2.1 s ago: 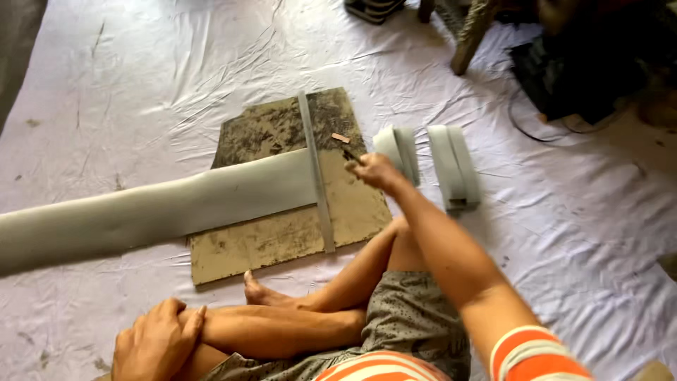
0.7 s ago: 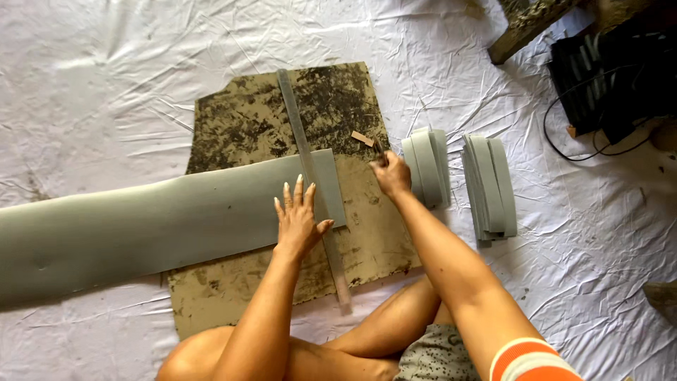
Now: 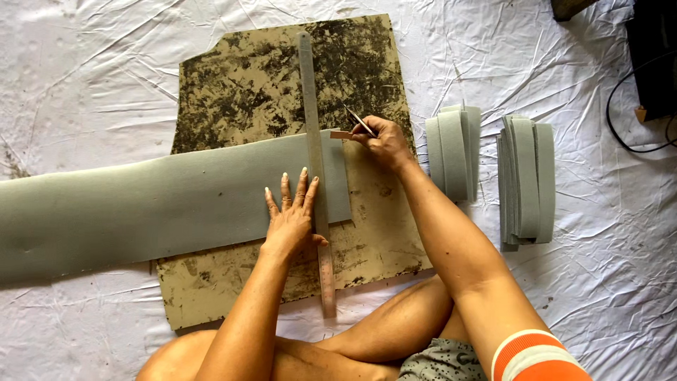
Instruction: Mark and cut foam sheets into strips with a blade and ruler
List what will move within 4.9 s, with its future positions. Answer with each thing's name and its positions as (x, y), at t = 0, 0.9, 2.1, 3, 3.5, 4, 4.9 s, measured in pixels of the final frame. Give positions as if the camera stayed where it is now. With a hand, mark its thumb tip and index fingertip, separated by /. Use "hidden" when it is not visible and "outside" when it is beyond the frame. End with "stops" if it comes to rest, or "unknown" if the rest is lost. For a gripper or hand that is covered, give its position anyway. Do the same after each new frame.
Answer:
utility knife: (363, 124) (349, 122) (346, 121) (356, 196) (354, 198) (354, 197) (359, 194)
small tan spacer piece: (342, 135) (331, 133) (329, 133) (343, 208) (341, 209) (341, 209) (342, 201)
left hand: (324, 247)/(314, 179) (327, 252)/(320, 182) (327, 252)/(321, 182) (327, 242)/(310, 175) (329, 239)/(311, 175) (328, 236)/(311, 176) (328, 223)/(317, 175)
right hand: (350, 136)/(352, 130) (345, 132)/(342, 128) (342, 132)/(340, 128) (360, 209)/(357, 203) (354, 208)/(355, 203) stops

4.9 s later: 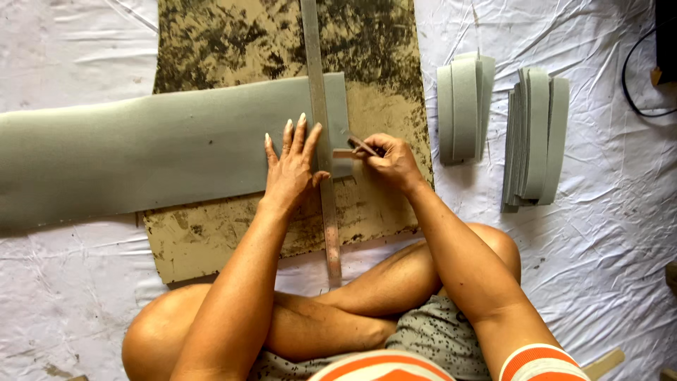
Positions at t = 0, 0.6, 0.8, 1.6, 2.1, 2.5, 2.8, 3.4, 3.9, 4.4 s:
long metal ruler: (322, 135) (321, 127) (321, 126) (320, 123) (320, 133) (319, 137) (319, 136) (319, 144) (319, 144) (300, 145)
utility knife: (363, 146) (357, 83) (356, 81) (354, 82) (384, 98) (329, 91) (322, 100) (373, 156) (442, 126) (386, 64)
small tan spacer piece: (344, 153) (337, 94) (336, 94) (336, 92) (367, 80) stops
narrow grey foam strip: hidden hidden hidden hidden hidden hidden hidden (339, 130) (418, 110) (434, 117)
left hand: (328, 176)/(318, 123) (327, 180)/(320, 127) (327, 180)/(320, 126) (327, 178)/(321, 127) (325, 180)/(319, 130) (324, 181)/(318, 123) (320, 164)/(320, 122) (322, 175)/(317, 125) (331, 197)/(329, 141) (310, 203)/(305, 139)
right hand: (359, 156)/(358, 152) (350, 93)/(349, 89) (350, 92)/(349, 87) (349, 92)/(348, 87) (380, 102)/(377, 101) (333, 112)/(335, 77) (329, 120)/(325, 83) (363, 171)/(374, 159) (427, 135)/(436, 126) (378, 88)/(390, 73)

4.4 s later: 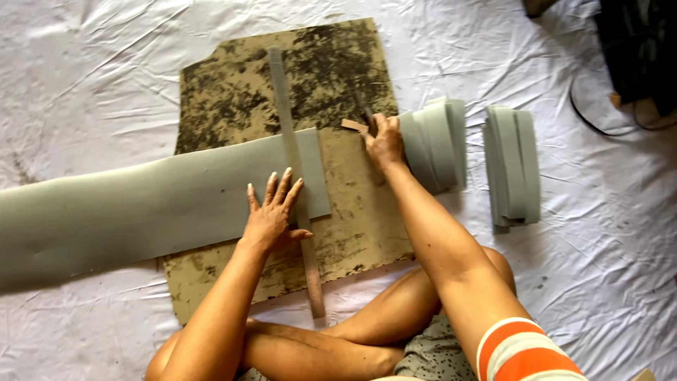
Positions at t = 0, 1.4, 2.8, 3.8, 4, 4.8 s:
utility knife: (367, 114) (322, 130) (328, 192) (329, 192) (328, 191) (323, 131)
small tan spacer piece: (354, 126) (305, 140) (315, 202) (316, 202) (315, 201) (306, 141)
right hand: (362, 134)/(371, 121) (318, 138)/(316, 135) (331, 200)/(330, 195) (330, 200)/(330, 195) (331, 199)/(330, 194) (319, 138)/(317, 134)

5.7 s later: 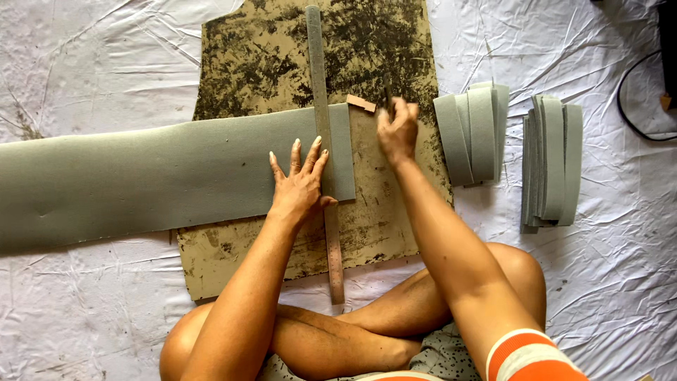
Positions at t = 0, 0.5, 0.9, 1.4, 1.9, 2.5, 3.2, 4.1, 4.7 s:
long metal ruler: (325, 155) (325, 158) (322, 157) (325, 168) (324, 165) (306, 163) stops
utility knife: (388, 99) (331, 123) (330, 171) (374, 170) (482, 154) (383, 95) (340, 101) stops
small tan spacer piece: (361, 103) (360, 105) (360, 105) (360, 105) (360, 105) (363, 105) (320, 115) stops
narrow grey foam strip: hidden hidden hidden (346, 156) (468, 139) stops
left hand: (334, 207)/(325, 154) (327, 198)/(323, 152) (315, 178)/(322, 153) (326, 200)/(324, 147) (333, 214)/(328, 149) (313, 219)/(306, 148) stops
right hand: (383, 111)/(382, 106) (334, 139)/(337, 106) (334, 189)/(332, 150) (368, 179)/(374, 173) (465, 160)/(477, 153) (374, 113)/(384, 102) (335, 113)/(333, 108) stops

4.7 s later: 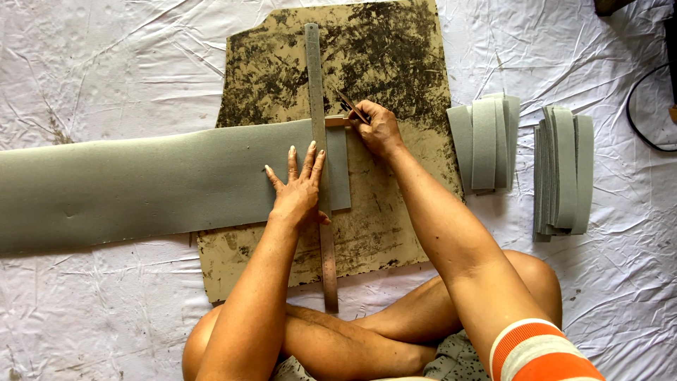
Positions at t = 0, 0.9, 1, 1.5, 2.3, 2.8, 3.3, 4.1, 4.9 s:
utility knife: (354, 109) (356, 184) (357, 184) (356, 183) (356, 183) (363, 122) (355, 114) (333, 130) (353, 252)
small tan spacer piece: (336, 122) (341, 193) (341, 193) (341, 193) (341, 192) (344, 133) (337, 126) (362, 106) (362, 106)
left hand: (327, 227)/(321, 153) (321, 216)/(320, 153) (321, 217)/(320, 153) (321, 217)/(320, 153) (320, 216)/(320, 153) stops
right hand: (352, 120)/(349, 117) (356, 192)/(358, 189) (356, 193)/(358, 189) (357, 194)/(358, 189) (359, 194)/(358, 190) (361, 135)/(357, 132) (354, 124)/(350, 120) (336, 147)/(343, 118) (356, 267)/(356, 245)

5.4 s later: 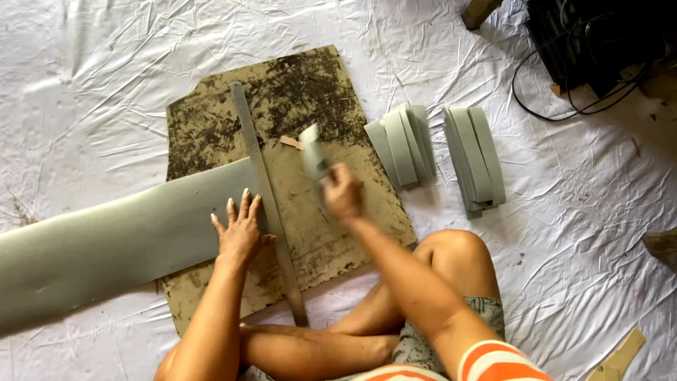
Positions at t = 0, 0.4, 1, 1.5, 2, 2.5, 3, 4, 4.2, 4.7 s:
long metal ruler: (269, 203) (273, 210) (312, 199) (339, 172) (358, 149) (348, 150) (328, 156) (331, 150) stops
utility knife: (327, 173) (405, 164) (337, 222) (363, 188) (381, 171) (369, 179) (349, 196) (384, 154) (371, 139) (364, 148)
long grey foam sheet: (132, 239) (112, 253) (45, 276) (72, 269) (169, 243) (163, 230) (180, 219) (211, 201) stops
small tan spacer piece: (291, 142) (291, 142) (291, 142) (291, 142) (291, 142) (291, 142) (291, 142) (317, 134) (360, 151) (355, 164)
narrow grey foam strip: (314, 161) (399, 147) stops
left hand: (272, 241)/(257, 198) (282, 242)/(257, 236) (272, 240)/(238, 225) (274, 230)/(273, 218) (312, 239)/(321, 207) (299, 214)/(313, 191) (305, 211)/(305, 189) (314, 136)/(311, 137) (359, 157)/(353, 152) (356, 171)/(350, 165)
right hand: (320, 180)/(325, 175) (391, 174)/(401, 174) (331, 241)/(329, 236) (358, 207)/(358, 207) (373, 185)/(373, 186) (361, 194)/(361, 193) (345, 205)/(349, 215) (376, 164)/(380, 159) (364, 154)/(363, 144) (363, 161)/(364, 162)

